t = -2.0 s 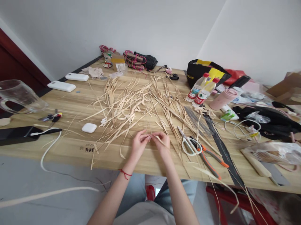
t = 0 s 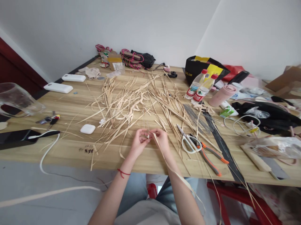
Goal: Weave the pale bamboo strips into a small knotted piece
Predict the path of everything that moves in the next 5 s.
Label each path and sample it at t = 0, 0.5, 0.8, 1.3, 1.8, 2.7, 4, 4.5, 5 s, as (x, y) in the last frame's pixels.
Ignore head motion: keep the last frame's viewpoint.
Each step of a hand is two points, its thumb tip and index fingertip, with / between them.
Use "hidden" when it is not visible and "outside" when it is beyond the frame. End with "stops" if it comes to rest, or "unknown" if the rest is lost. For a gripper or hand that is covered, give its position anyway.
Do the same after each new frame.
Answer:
left hand: (151, 140)/(146, 131) (149, 137)/(145, 134) (149, 138)/(143, 136) (149, 137)/(142, 136) (149, 136)/(143, 136) (149, 136)/(149, 136) (147, 136)/(144, 137) (147, 133)/(143, 131) (151, 128)/(149, 127)
right hand: (150, 134)/(149, 133) (152, 135)/(151, 134) (154, 137)/(151, 136) (153, 139)/(151, 135) (151, 142)/(148, 141) (156, 135)/(157, 133) (150, 136)/(152, 134) (150, 138)/(151, 134) (149, 139)/(152, 136)

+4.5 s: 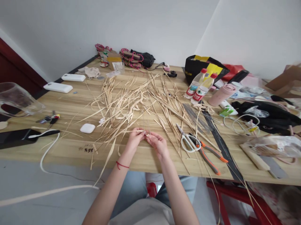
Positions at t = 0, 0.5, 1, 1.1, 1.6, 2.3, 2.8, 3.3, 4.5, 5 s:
small woven bamboo strip piece with long tail: (147, 133) (146, 134) (145, 136) (145, 138) (144, 138) (145, 138) (144, 139) (144, 139) (146, 135) (147, 134)
left hand: (147, 132)/(143, 130) (151, 127)/(148, 126) (147, 130)/(147, 127) (147, 131)/(148, 129) (148, 134)/(148, 131) (146, 140)/(146, 135) (146, 143)/(144, 137) (145, 142)/(143, 137) (145, 138)/(144, 135) (147, 137)/(146, 133)
right hand: (149, 137)/(151, 133) (148, 138)/(152, 135) (148, 133)/(152, 130) (150, 127)/(151, 127) (178, 99)/(177, 99) (162, 118)/(158, 120) (152, 120)/(151, 123) (148, 118)/(148, 123) (149, 146)/(146, 145) (150, 146)/(145, 144)

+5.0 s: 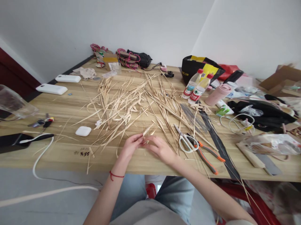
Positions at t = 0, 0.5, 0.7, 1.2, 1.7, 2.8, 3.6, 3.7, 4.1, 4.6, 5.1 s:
small woven bamboo strip piece with long tail: (145, 136) (152, 139) (152, 140) (151, 140) stops
left hand: (145, 139)/(144, 135) (150, 139)/(151, 135) (150, 137)/(152, 135) (148, 137)/(151, 135) (150, 137)/(149, 135) (152, 140)/(149, 134) (150, 140)/(148, 133) (150, 140)/(148, 133) (151, 139)/(149, 135) (150, 139)/(149, 134) (151, 139)/(149, 137)
right hand: (148, 148)/(143, 146) (137, 171)/(132, 169) (128, 181)/(124, 180) (163, 139)/(161, 135) (153, 134)/(153, 136) (155, 139)/(153, 135) (153, 138)/(153, 138) (153, 138)/(152, 138) (155, 138)/(153, 139) (154, 137)/(153, 139) (156, 137)/(152, 136)

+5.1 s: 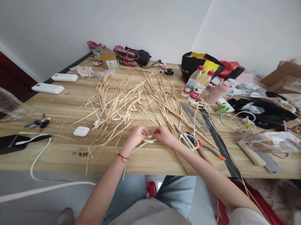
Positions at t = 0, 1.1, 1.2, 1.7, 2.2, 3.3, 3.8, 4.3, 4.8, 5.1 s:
left hand: (150, 138)/(148, 136) (150, 138)/(148, 139) (149, 136)/(147, 136) (148, 142)/(144, 139) (145, 140)/(145, 137) (147, 148)/(143, 146) (139, 155)/(147, 147) (147, 138)/(146, 137) (147, 149)/(149, 145) (145, 150)/(148, 144)
right hand: (156, 136)/(152, 136) (154, 134)/(152, 132) (154, 134)/(152, 132) (151, 135)/(151, 132) (150, 135)/(150, 133) (151, 145)/(155, 132) (154, 140)/(158, 131) (152, 140)/(155, 134) stops

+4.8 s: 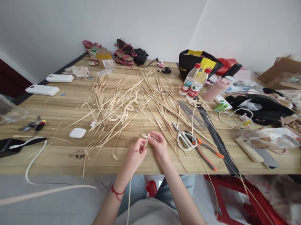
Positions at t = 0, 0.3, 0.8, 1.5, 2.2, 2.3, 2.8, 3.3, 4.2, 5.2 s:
left hand: (144, 149)/(147, 145) (143, 150)/(146, 144) (141, 151)/(145, 149) (135, 161)/(148, 154) (144, 138)/(140, 138) (146, 139)/(142, 138) (146, 143)/(143, 142) (145, 143)/(145, 142) (145, 139)/(145, 137) (145, 140)/(145, 137)

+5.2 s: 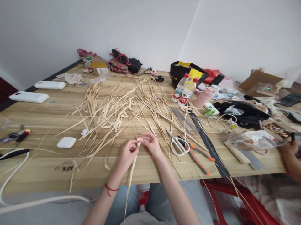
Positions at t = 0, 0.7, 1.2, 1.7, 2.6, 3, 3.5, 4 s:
right hand: (140, 141)/(143, 136) (139, 142)/(139, 137) (139, 142)/(138, 138) (141, 140)/(140, 136) (139, 142)/(138, 137) (140, 142)/(140, 136) (142, 138)/(139, 137) (141, 142)/(139, 139)

